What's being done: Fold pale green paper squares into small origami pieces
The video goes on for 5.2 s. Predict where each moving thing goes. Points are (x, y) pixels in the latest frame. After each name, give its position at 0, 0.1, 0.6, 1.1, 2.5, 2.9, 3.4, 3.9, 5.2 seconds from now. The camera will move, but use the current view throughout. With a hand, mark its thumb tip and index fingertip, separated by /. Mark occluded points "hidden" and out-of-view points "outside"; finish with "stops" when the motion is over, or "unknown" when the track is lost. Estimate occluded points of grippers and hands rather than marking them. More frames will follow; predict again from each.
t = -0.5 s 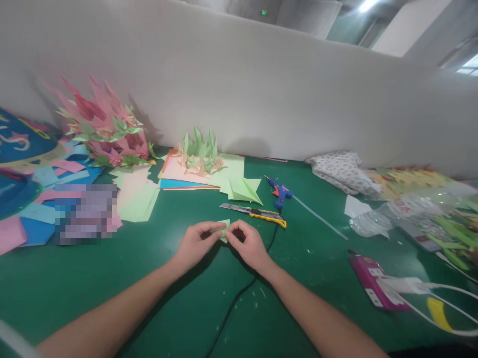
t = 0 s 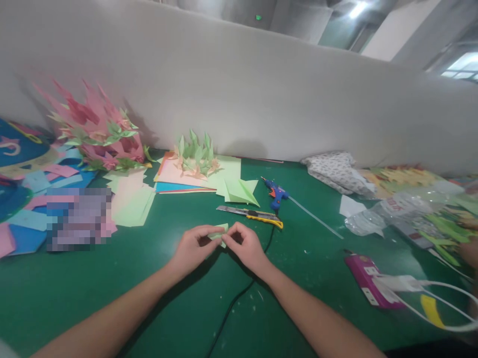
left hand: (221, 239)/(224, 231) (221, 238)/(224, 231) (222, 239)/(224, 233) (224, 243)/(225, 236) (221, 236)/(214, 219) (223, 238)/(218, 234) (220, 238)/(217, 232) (222, 236)/(216, 240) (222, 234)/(217, 234)
right hand: (224, 236)/(228, 240) (224, 236)/(228, 240) (224, 237)/(231, 237) (224, 240)/(234, 238) (219, 245)/(223, 226) (220, 246)/(222, 227) (225, 237)/(227, 227) (227, 237)/(230, 239) (226, 236)/(220, 235)

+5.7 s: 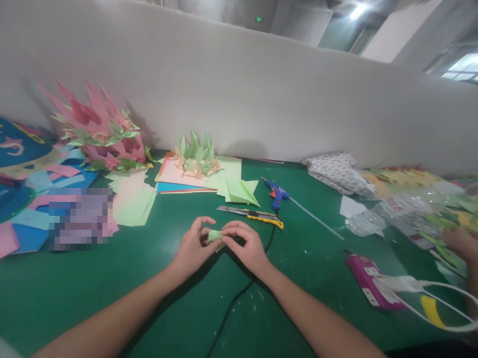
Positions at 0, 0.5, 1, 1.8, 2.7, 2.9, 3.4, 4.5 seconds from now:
left hand: (222, 239)/(215, 225) (224, 242)/(218, 228) (224, 245)/(219, 229) (223, 239)/(216, 226) (223, 239)/(219, 227) (223, 240)/(219, 227) (224, 239)/(219, 225) (225, 240)/(219, 244)
right hand: (224, 238)/(220, 236) (224, 238)/(226, 244) (225, 237)/(225, 243) (225, 238)/(223, 238) (225, 237)/(225, 231) (226, 237)/(226, 230) (226, 237)/(230, 228) (227, 239)/(236, 229)

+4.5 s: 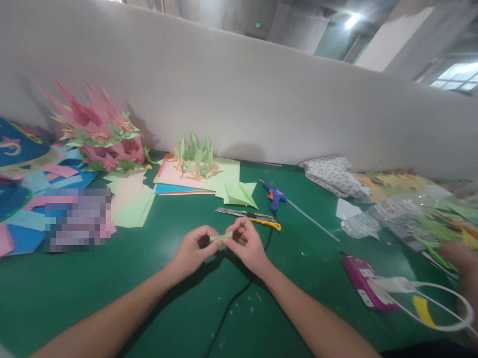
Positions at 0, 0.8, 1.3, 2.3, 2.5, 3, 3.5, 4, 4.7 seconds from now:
small folded pale green paper: (221, 239) (221, 246) (227, 229) (216, 231) (218, 232) (219, 233) (219, 235) (218, 234) (221, 231)
left hand: (223, 241)/(218, 245) (221, 246)/(221, 248) (223, 240)/(220, 244) (220, 231)/(221, 233) (222, 233)/(222, 235) (223, 235)/(222, 240) (225, 243)/(221, 243) (223, 238)/(222, 240) (224, 242)/(222, 235)
right hand: (226, 240)/(235, 230) (222, 247)/(230, 248) (231, 233)/(233, 237) (223, 241)/(220, 241) (225, 237)/(226, 241) (227, 236)/(229, 243) (226, 238)/(229, 243) (224, 237)/(227, 233) (224, 235)/(226, 237)

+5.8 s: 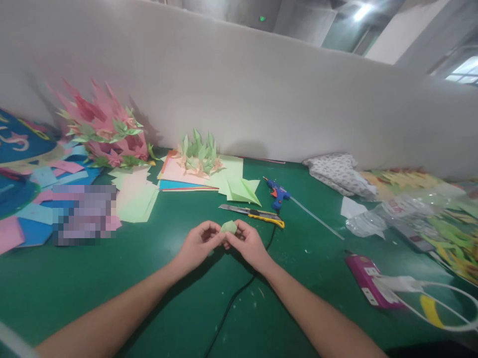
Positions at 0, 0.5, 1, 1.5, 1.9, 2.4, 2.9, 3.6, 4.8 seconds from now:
small folded pale green paper: (229, 229) (225, 235) (223, 238) (221, 241) (221, 240) (220, 241) (218, 241) (220, 233) (220, 237)
right hand: (226, 234)/(228, 235) (230, 231)/(231, 231) (227, 236)/(225, 235) (226, 239)/(224, 238) (227, 240)/(221, 240) (226, 241)/(220, 243) (223, 237)/(223, 234) (225, 234)/(228, 234) (225, 236)/(230, 236)

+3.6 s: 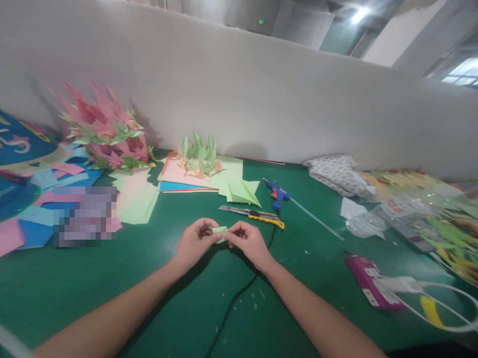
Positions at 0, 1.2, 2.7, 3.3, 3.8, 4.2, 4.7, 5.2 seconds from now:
small folded pale green paper: (220, 234) (221, 238) (222, 240) (223, 238) (225, 238) (226, 239) (225, 239) (223, 244)
left hand: (222, 234)/(217, 228) (224, 235)/(218, 230) (227, 237)/(225, 236) (224, 234)/(225, 232) (226, 234)/(226, 233) (225, 234)/(224, 235) (222, 237)/(222, 240) (224, 238)/(226, 240)

